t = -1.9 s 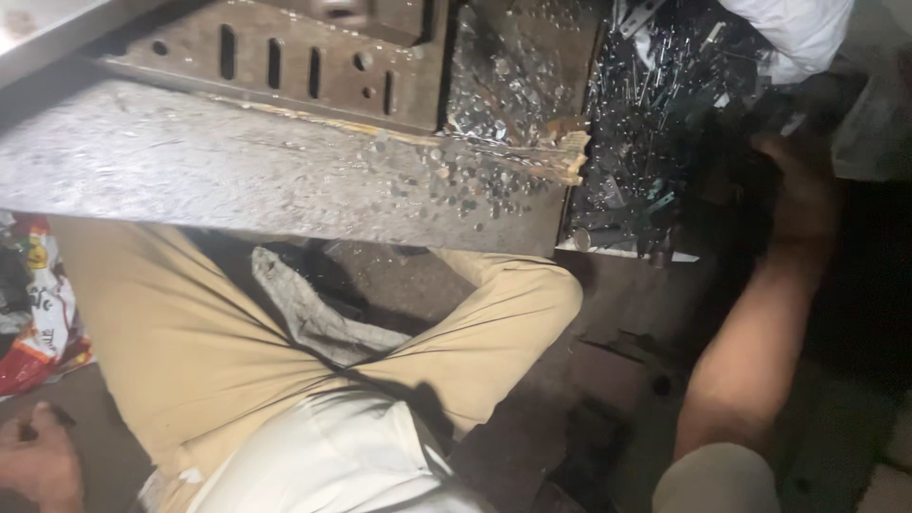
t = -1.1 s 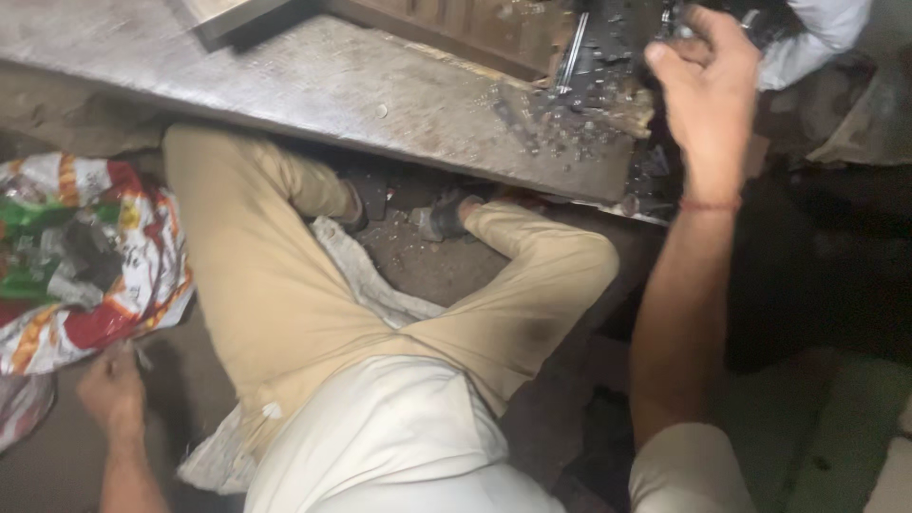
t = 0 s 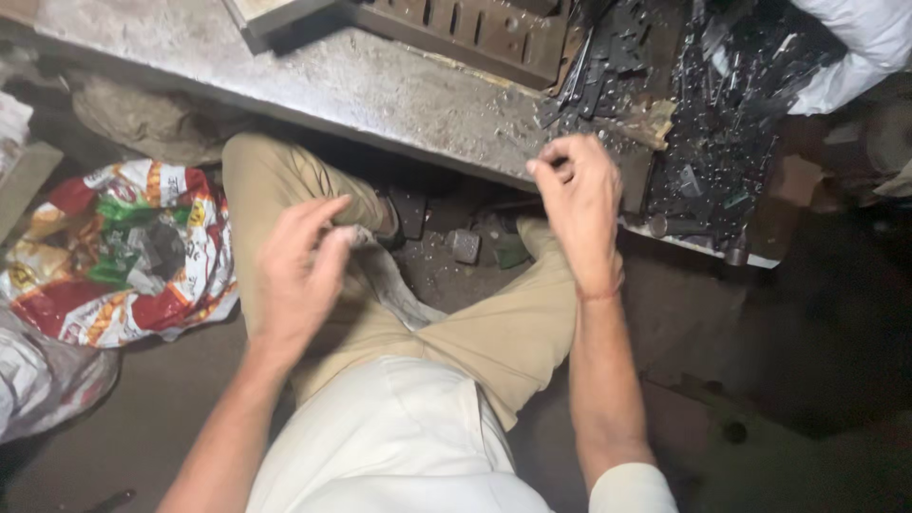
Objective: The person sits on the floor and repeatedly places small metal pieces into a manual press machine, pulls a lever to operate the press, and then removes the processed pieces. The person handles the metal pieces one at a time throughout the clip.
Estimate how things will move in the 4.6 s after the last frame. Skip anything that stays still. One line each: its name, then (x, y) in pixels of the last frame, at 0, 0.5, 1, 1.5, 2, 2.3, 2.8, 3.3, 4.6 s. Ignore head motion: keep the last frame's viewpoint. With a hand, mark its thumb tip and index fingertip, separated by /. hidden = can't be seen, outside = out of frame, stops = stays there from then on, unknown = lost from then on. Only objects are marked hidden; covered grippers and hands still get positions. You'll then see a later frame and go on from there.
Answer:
perforated metal strip: (561, 168) (528, 147) outside outside (485, 50) (486, 72) outside outside outside
left hand: (344, 235)/(340, 205) (526, 130)/(530, 88) (458, 55)/(453, 12) (416, 44)/(404, 3) (414, 36)/outside (460, 76)/(462, 51) (448, 55)/(438, 10) (435, 43)/(430, 12) (432, 48)/(427, 18)
right hand: (534, 165)/(549, 159) (541, 176)/(540, 156) (577, 8)/outside outside (504, 77)/(501, 64) (509, 92)/(513, 70) outside outside (560, 19)/outside

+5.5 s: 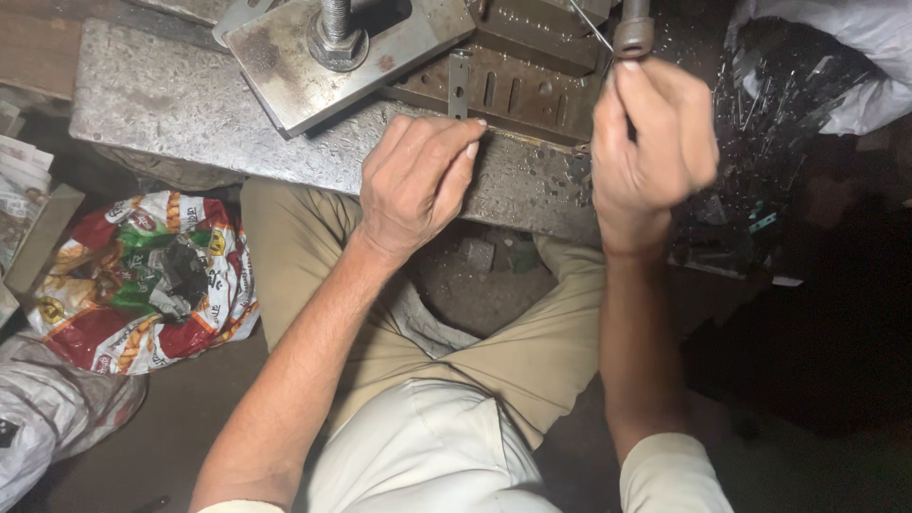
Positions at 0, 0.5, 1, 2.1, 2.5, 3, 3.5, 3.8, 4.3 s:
perforated metal strip: (593, 27) (613, 62) (608, 88) (591, 56) (591, 32) hidden hidden hidden hidden
left hand: (473, 140)/(474, 122) (473, 143)/(477, 128) (474, 145)/(476, 131) (473, 144)/(477, 127) (473, 144)/(477, 130) (475, 147)/(480, 132) (475, 141)/(480, 126) (471, 141)/(475, 126) (457, 131)/(453, 104)
right hand: (614, 67)/(625, 62) (640, 86)/(648, 78) (639, 107)/(647, 102) (628, 56)/(627, 47) (649, 57)/(660, 46) (602, 9)/(613, 19) outside/(593, 0) outside/(570, 1) (613, 218)/(627, 217)

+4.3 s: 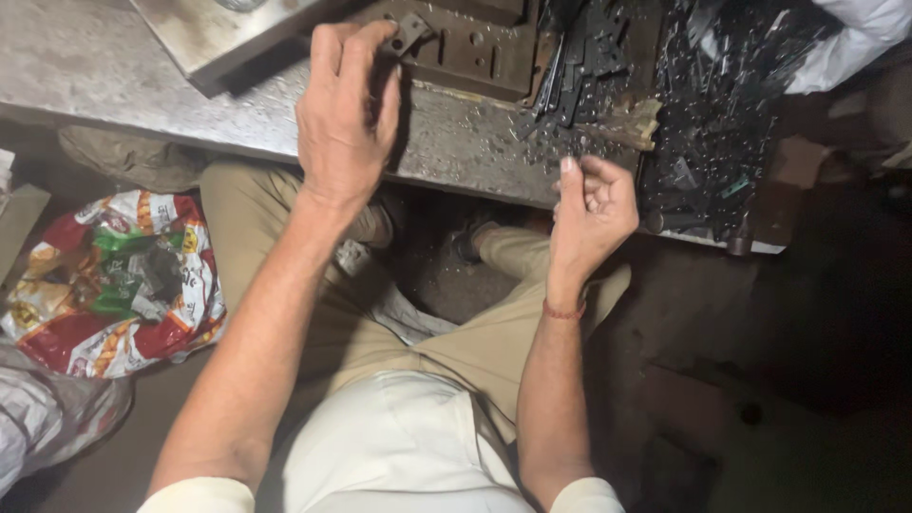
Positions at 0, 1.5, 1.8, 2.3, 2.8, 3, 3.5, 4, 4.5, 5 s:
perforated metal strip: hidden hidden hidden hidden hidden hidden outside (393, 45) hidden hidden
perforated metal strip: hidden (571, 86) (593, 72) (602, 79) (558, 17) outside outside (435, 35) (460, 86) outside
left hand: (396, 67)/(383, 32) (183, 294)/(147, 273) (270, 271)/(253, 240) (508, 153)/(500, 96) (463, 93)/(435, 20) (378, 50)/outside (371, 54)/(349, 12) (377, 63)/(358, 19) (438, 107)/(432, 86) (423, 72)/(397, 0)
right hand: (570, 159)/(585, 158) (575, 98)/(577, 93) (599, 84)/(601, 87) (600, 96)/(602, 96) (564, 61)/(573, 30) outside outside (471, 52)/(469, 37) (495, 97)/(499, 79) outside

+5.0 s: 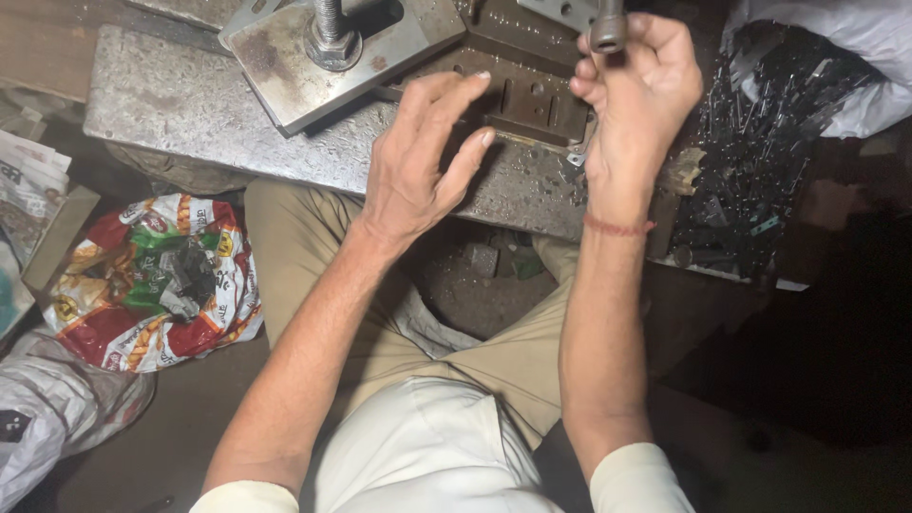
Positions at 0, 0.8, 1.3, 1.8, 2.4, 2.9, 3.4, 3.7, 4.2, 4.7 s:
left hand: (489, 133)/(478, 76) (475, 124)/(467, 82) (450, 114)/(443, 82) (460, 173)/(458, 140) (470, 203)/(469, 162) (467, 199)/(468, 155) (465, 200)/(465, 156) (464, 201)/(465, 158) (465, 217)/(469, 155) (453, 214)/(469, 165)
right hand: (600, 29)/(625, 20) outside outside (590, 223)/(599, 225) (593, 192)/(613, 163) (588, 61)/(592, 28) (582, 74)/(590, 38) (536, 46)/outside (538, 75)/(570, 17) (516, 143)/(546, 98)

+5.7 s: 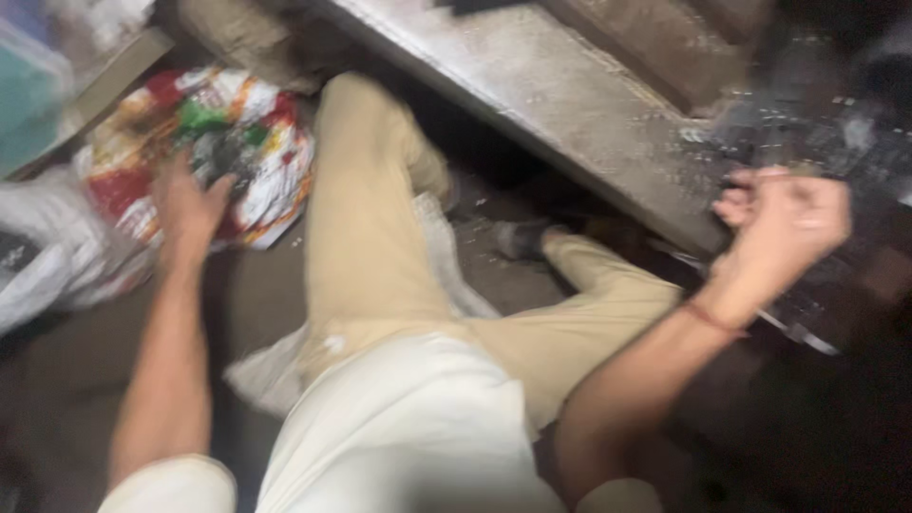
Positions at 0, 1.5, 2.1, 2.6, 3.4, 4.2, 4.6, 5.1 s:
perforated metal strip: hidden outside outside (606, 57) outside hidden hidden hidden
left hand: (230, 172)/(186, 137) (607, 46)/outside (584, 37)/outside (592, 67)/(618, 20) (597, 67)/outside (595, 55)/(611, 0) (591, 50)/(605, 10) (594, 140)/(588, 112)
right hand: (775, 168)/(783, 180) (797, 21)/outside (729, 12)/outside (624, 80)/(630, 56) outside outside outside (703, 189)/(708, 201)

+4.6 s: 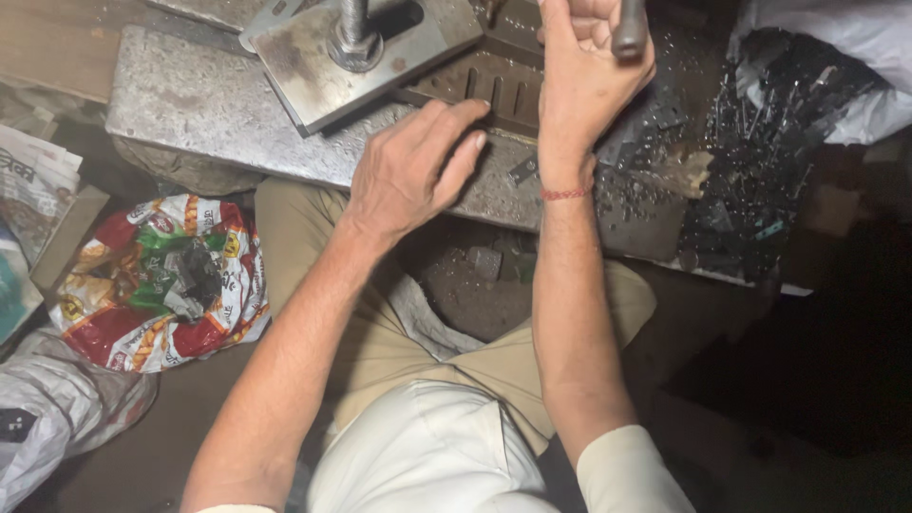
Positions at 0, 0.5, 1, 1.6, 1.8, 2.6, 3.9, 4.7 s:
perforated metal strip: (522, 172) (536, 173) (459, 227) (169, 283) (167, 291) hidden hidden hidden
perforated metal strip: hidden hidden hidden hidden hidden hidden (460, 91) (482, 87)
perforated metal strip: hidden hidden (647, 137) (645, 99) (640, 128) (509, 241) (523, 116) (545, 16)
left hand: (479, 137)/(479, 106) (514, 198)/(501, 175) (441, 245)/(433, 230) (164, 300)/(157, 292) (163, 297)/(149, 287) (497, 248)/(499, 212) (462, 155)/(460, 113) (457, 140)/(449, 90)
right hand: outside (628, 212)/(636, 221) (626, 121)/(640, 119) (659, 78)/(660, 91) (655, 113)/(676, 102) (529, 258)/(531, 255) (539, 131)/(543, 122) (579, 35)/(597, 45)

